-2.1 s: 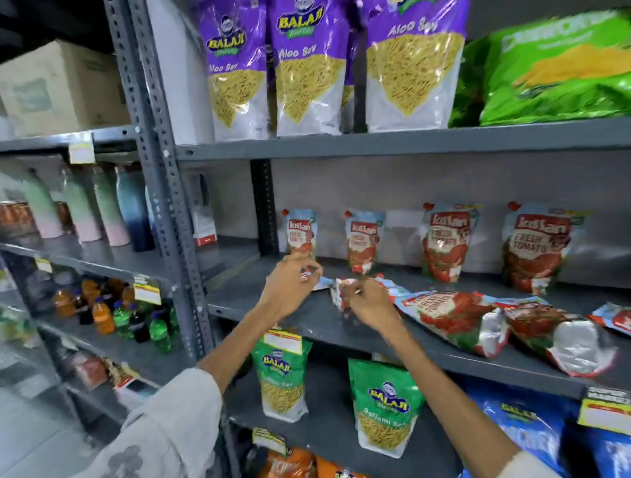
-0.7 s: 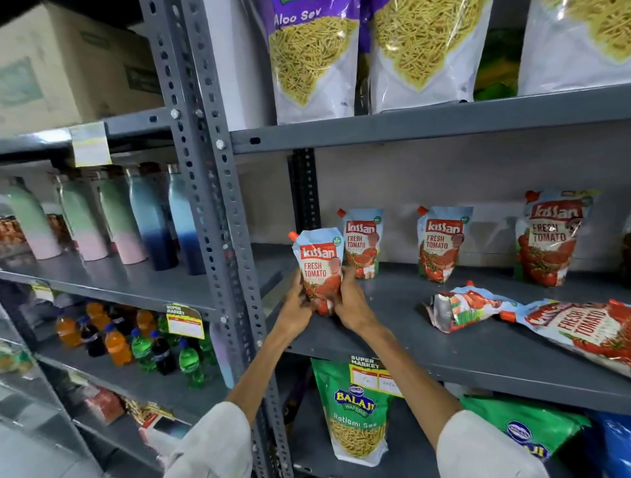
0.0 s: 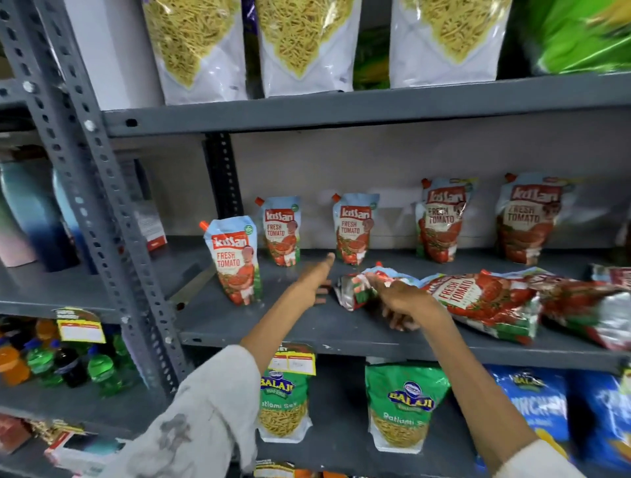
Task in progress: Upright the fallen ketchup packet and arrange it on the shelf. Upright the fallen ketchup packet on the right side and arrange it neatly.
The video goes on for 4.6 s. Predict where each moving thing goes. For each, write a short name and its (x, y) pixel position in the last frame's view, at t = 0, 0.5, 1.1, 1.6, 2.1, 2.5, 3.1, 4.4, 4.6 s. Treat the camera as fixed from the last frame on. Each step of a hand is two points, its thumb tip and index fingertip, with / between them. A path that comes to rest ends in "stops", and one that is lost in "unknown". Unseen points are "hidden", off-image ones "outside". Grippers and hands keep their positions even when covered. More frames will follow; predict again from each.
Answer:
small Kissan ketchup pouch: (373, 287) (356, 279) (318, 256) stops
large Kissan ketchup pouch: (480, 303) (480, 303) (480, 303) (480, 303) (473, 301) (440, 238) (431, 253) stops
large Kissan ketchup pouch: (582, 307) (582, 307) (582, 307) (582, 307) (582, 307) (582, 307) (582, 307) (551, 251) (555, 251)
left hand: (336, 258)/(336, 274) (361, 299)/(358, 291) (313, 290)/(298, 256) (423, 290)/(406, 300) (485, 304)/(472, 295) (436, 247)/(417, 227) (421, 270)/(411, 255) (555, 278)/(530, 233) (560, 277)/(523, 241)
right hand: (370, 272)/(385, 314) (351, 281)/(359, 278) (318, 282)/(331, 255) (456, 248)/(457, 257) (487, 280)/(481, 284) (471, 253)/(473, 226) (465, 273)/(463, 255) (566, 263)/(564, 236) (577, 263)/(567, 241)

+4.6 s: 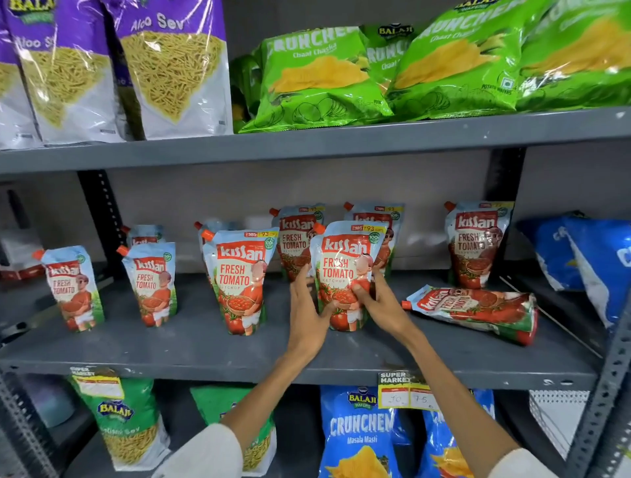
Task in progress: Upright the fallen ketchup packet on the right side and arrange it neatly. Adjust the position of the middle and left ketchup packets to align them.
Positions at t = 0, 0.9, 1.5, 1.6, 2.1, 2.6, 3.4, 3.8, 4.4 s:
large Kissan ketchup pouch: (345, 275) (345, 274) (345, 274) (345, 274) (345, 274) (345, 274) (345, 274) (371, 279) (385, 273)
large Kissan ketchup pouch: (475, 310) (453, 306) (440, 277) (439, 278) (482, 276) (497, 274) stops
left hand: (339, 299)/(311, 267) (451, 313)/(442, 303) (435, 294)/(413, 271) (447, 319)/(420, 287) (484, 321)/(468, 298) (477, 317)/(454, 287) (338, 312)/(317, 281) (363, 323)/(348, 297) (373, 317)/(352, 284)
right hand: (353, 286)/(358, 265) (463, 295)/(466, 292) (458, 278)/(465, 270) (446, 293)/(455, 279) (488, 310)/(500, 286) (501, 308)/(548, 282) (341, 310)/(352, 277) (370, 316)/(378, 284) (393, 304)/(419, 284)

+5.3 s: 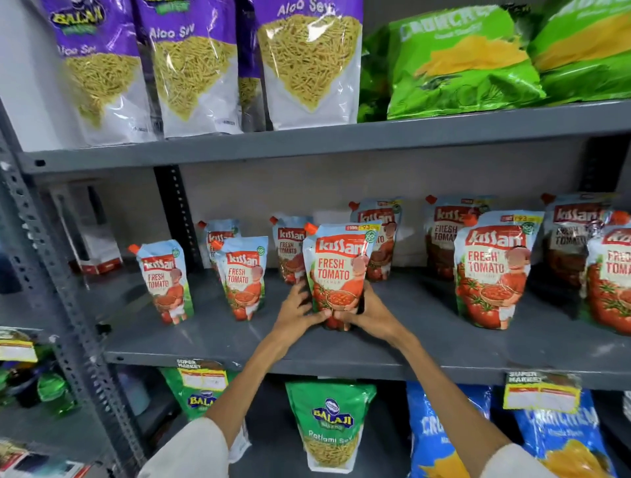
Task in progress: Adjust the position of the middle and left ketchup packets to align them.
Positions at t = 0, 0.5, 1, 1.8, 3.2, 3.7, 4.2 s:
small Kissan ketchup pouch: (166, 281) (166, 281) (166, 281) (166, 281) (166, 281) (164, 280) (184, 285)
small Kissan ketchup pouch: (243, 277) (243, 277) (243, 277) (243, 276) (278, 278) (271, 280) (271, 280)
large Kissan ketchup pouch: (338, 274) (371, 276) (384, 269) stops
left hand: (331, 316)/(311, 283) (362, 320)/(347, 299) (380, 314)/(360, 292) (230, 311)/(213, 302) (231, 312)/(229, 293) (154, 304)/(143, 289) (171, 311)/(175, 297)
right hand: (334, 317)/(350, 283) (371, 316)/(378, 281) (386, 311)/(404, 292) (262, 317)/(279, 297) (263, 311)/(279, 314) (151, 314)/(179, 290) (176, 317)/(193, 297)

